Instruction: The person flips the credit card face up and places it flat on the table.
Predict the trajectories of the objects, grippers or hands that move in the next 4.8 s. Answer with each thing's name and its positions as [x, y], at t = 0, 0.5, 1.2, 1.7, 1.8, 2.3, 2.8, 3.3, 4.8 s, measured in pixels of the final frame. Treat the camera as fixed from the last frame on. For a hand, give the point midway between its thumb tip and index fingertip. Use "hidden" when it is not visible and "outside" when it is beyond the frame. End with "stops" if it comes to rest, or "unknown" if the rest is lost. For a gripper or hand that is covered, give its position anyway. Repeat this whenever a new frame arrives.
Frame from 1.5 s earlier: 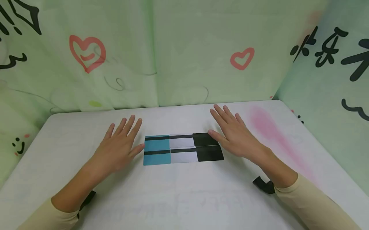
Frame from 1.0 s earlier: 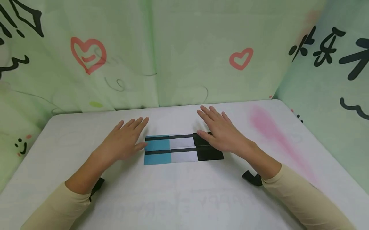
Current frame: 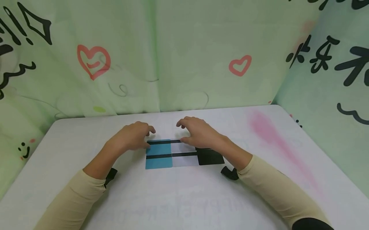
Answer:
right hand: [184, 133] [177, 136] [176, 136] [175, 138] [175, 139] [174, 141] stops

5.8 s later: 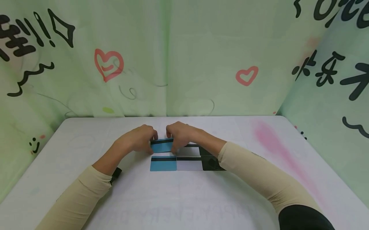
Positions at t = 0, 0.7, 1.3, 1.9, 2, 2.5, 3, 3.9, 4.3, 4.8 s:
blue VIP card: [162, 146] [163, 143] [165, 139] [166, 139] [166, 139] [167, 139] [168, 139] [170, 133] [171, 129] [169, 128]
left hand: [160, 146] [161, 144] [161, 139] [163, 139] [164, 139] [166, 139] [167, 138] stops
right hand: [176, 143] [178, 141] [179, 140] [176, 138] [176, 138] [175, 139] [175, 139] [177, 134] [175, 128] [175, 126]

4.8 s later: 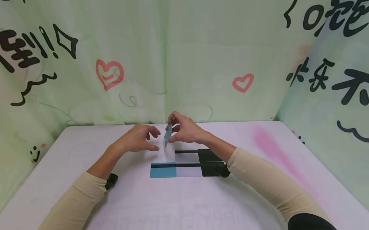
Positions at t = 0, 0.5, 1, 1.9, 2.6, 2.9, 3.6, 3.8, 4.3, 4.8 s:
blue VIP card: [168, 134] [166, 134] [165, 134] [161, 142] [157, 150] stops
left hand: [165, 142] [166, 141] [166, 140] [159, 144] [155, 149] stops
right hand: [174, 132] [172, 132] [172, 132] [173, 141] [171, 149] stops

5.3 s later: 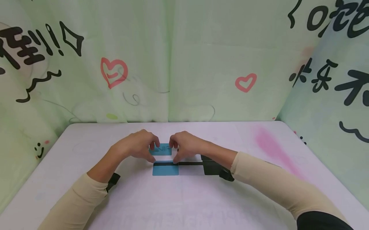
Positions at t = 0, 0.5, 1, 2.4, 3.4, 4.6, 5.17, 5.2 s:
blue VIP card: [165, 168] [165, 168] [166, 168] [166, 168] [165, 166] [165, 159] stops
left hand: [162, 154] [164, 163] [164, 167] [163, 168] [163, 167] [161, 159] stops
right hand: [177, 154] [180, 163] [179, 166] [178, 167] [178, 164] [179, 159] stops

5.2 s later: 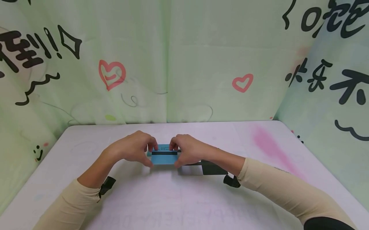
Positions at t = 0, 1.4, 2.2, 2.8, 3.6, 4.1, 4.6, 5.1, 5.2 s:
blue VIP card: [164, 158] [169, 155] [171, 155] [173, 153] [173, 149] [173, 145] stops
left hand: [160, 158] [167, 156] [170, 156] [168, 155] [168, 155] [168, 155] [169, 154] stops
right hand: [179, 157] [178, 155] [178, 155] [179, 154] [179, 150] [178, 145] [179, 142] stops

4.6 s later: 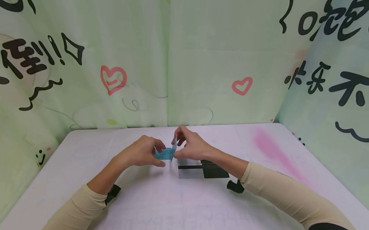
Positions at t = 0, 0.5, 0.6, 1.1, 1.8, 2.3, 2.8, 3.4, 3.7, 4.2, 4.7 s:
blue VIP card: [174, 147] [172, 147] [172, 148] [172, 147] [173, 147] [172, 148] [169, 150] [162, 156] [160, 161] [160, 166] [160, 168]
left hand: [170, 157] [170, 156] [171, 156] [173, 154] [172, 155] [169, 155] [165, 155] [158, 160] [156, 163] [156, 167] [156, 168]
right hand: [180, 145] [181, 144] [182, 144] [182, 144] [182, 145] [182, 147] [181, 148] [177, 155] [175, 159] [173, 164] [172, 166]

